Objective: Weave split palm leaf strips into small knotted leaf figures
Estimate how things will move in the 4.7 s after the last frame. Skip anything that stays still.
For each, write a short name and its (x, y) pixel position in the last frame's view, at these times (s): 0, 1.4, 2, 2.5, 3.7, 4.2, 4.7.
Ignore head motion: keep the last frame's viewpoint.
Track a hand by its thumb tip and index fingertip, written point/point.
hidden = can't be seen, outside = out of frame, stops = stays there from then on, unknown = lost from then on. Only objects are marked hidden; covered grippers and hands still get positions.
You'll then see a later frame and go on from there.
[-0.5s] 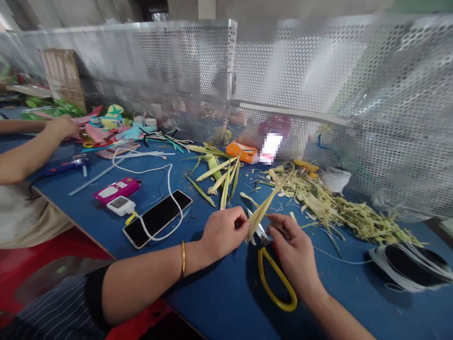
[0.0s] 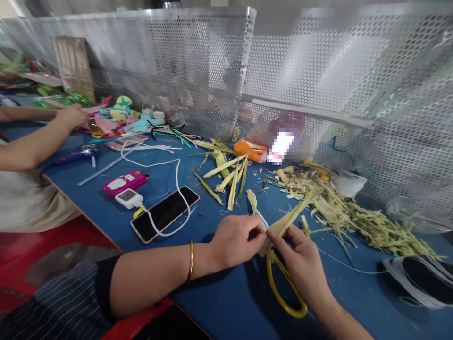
pale husk with thin green tail: (282, 226) (246, 208) stops
narrow pale leaf strips: (223, 169) (223, 169) (232, 166) (226, 158) hidden (236, 178) (236, 178)
long green leaf bunch: (219, 156) (219, 156) (219, 156) (219, 156) (219, 156) (221, 161) (209, 164)
left hand: (263, 235)/(259, 241) (229, 193)/(229, 191) (217, 176)/(214, 180) (205, 158)/(206, 166) unknown
right hand: (270, 230)/(270, 236) (259, 236)/(256, 237) (257, 240)/(253, 239) (256, 241)/(251, 239) (253, 245)/(250, 245) stops

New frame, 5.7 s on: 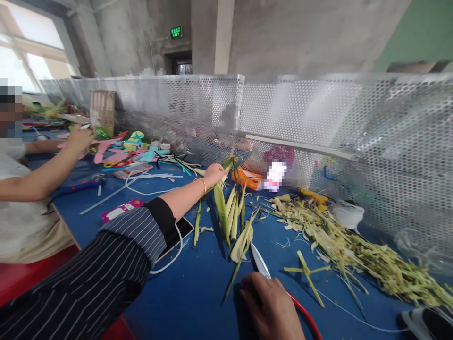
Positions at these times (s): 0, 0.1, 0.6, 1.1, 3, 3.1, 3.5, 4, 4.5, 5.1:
long green leaf bunch: (220, 192) (220, 193) (217, 193) (210, 195) (212, 207) (214, 200) (225, 192) (228, 197) stops
broad pale husk piece: hidden hidden hidden hidden (301, 191) (322, 193) (314, 213) (299, 245) (291, 260) (276, 258)
narrow green leaf tail: hidden hidden hidden hidden (315, 234) (333, 237) (330, 277) (329, 322) outside outside
left hand: (226, 174)/(225, 177) (229, 174)/(227, 176) (229, 171)/(228, 172) (227, 164)/(230, 168) (244, 202)/(255, 194) (241, 192)/(250, 183) (237, 184)/(247, 176) (297, 246)/(288, 256) (270, 239)/(261, 245) (285, 262)/(271, 272)
right hand: (246, 286)/(244, 294) (246, 286)/(244, 294) (247, 289)/(243, 294) (246, 290)/(243, 293) (310, 194)/(309, 204) (330, 194)/(332, 205) (324, 219)/(327, 232) (310, 251)/(313, 272) (316, 291)/(314, 305) (283, 282)/(291, 300)

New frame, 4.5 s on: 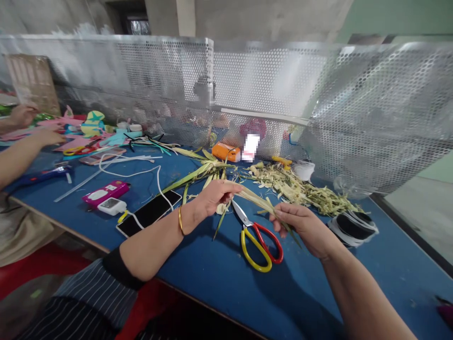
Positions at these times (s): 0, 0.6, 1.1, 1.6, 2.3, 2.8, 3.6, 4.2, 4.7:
broad pale husk piece: (256, 199) (246, 202) (253, 205) (267, 195) (290, 183) (326, 177) (308, 178) (278, 188) (239, 190)
narrow green leaf tail: (292, 233) (282, 269) (289, 266) (300, 250) (290, 231) (319, 225) (298, 218) (266, 231) (220, 219)
left hand: (242, 191)/(236, 195) (254, 203)/(244, 212) (257, 214)/(250, 220) (219, 170)/(219, 178) (273, 221)/(260, 227) (259, 148)/(260, 151) (268, 168)/(275, 163) (281, 206)/(272, 203) (238, 206)/(238, 205)
right hand: (270, 211)/(271, 222) (251, 213)/(258, 225) (258, 211)/(262, 220) (272, 205)/(276, 214) (292, 195)/(290, 204) (320, 189)/(318, 196) (302, 190)/(300, 197) (279, 197)/(278, 208) (260, 243)/(254, 230)

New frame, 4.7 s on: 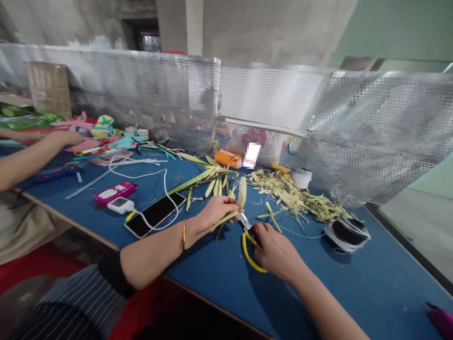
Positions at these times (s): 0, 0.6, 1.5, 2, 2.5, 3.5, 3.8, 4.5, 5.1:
red and yellow scissors: (249, 229) (279, 245) (265, 245) (266, 247) (269, 251) (263, 248) stops
broad pale husk piece: (242, 193) (238, 190) (251, 208) (253, 209) (250, 219) (250, 219) (250, 219) (251, 215) (247, 210)
narrow green leaf tail: (223, 220) (220, 223) (217, 232) (223, 227) (226, 228) (272, 236) (349, 253) (342, 257) (342, 257)
left hand: (241, 208)/(240, 207) (238, 207)/(237, 207) (242, 220)/(243, 219) (241, 220)/(243, 224) (243, 222)/(243, 228) (247, 210)/(249, 217) (245, 213)/(248, 216) (246, 203)/(245, 203) (246, 209)/(242, 211)
right hand: (260, 245)/(255, 233) (278, 265)/(277, 243) (260, 257)/(261, 239) (261, 261)/(262, 242) (266, 262)/(266, 245) (282, 220)/(290, 235) (372, 245)/(382, 260) (257, 216)/(253, 222) (271, 205)/(269, 203)

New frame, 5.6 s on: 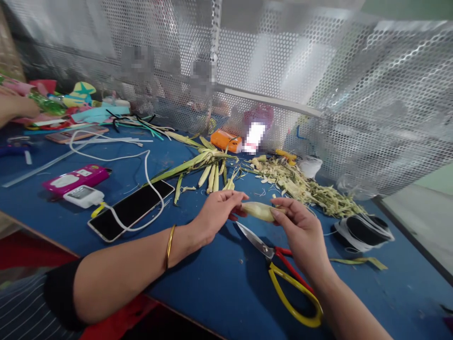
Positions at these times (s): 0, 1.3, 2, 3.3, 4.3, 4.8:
red and yellow scissors: (270, 254) (270, 254) (270, 252) (278, 240) (255, 254) (254, 251)
broad pale husk piece: (259, 212) (248, 213) (235, 206) (243, 210) (223, 194) (225, 195)
left hand: (247, 196)/(250, 201) (255, 206)/(256, 210) (249, 199)/(245, 204) (255, 209)/(255, 217) (236, 186)/(234, 187) (235, 188)/(235, 188)
right hand: (272, 208)/(272, 203) (254, 218)/(254, 231) (295, 274)/(274, 247) (274, 258)/(271, 231) (269, 264)/(260, 251) (261, 192)/(253, 189)

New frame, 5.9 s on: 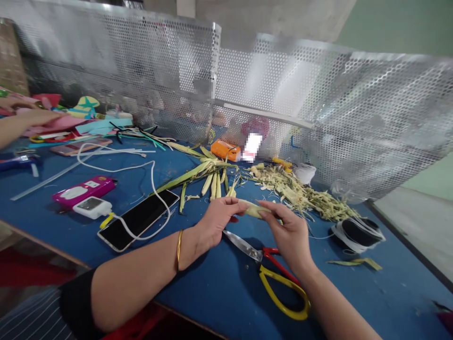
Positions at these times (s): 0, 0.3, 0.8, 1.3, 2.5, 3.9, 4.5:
left hand: (250, 206)/(245, 209) (253, 207)/(250, 198) (250, 209)/(249, 204) (251, 204)/(248, 205) (255, 222)/(253, 227) (258, 213)/(254, 216) (262, 222)/(258, 211)
right hand: (264, 210)/(258, 207) (266, 210)/(261, 214) (266, 210)/(259, 205) (266, 209)/(267, 216) (260, 212)/(260, 218) (258, 217)/(256, 223) (260, 214)/(262, 220)

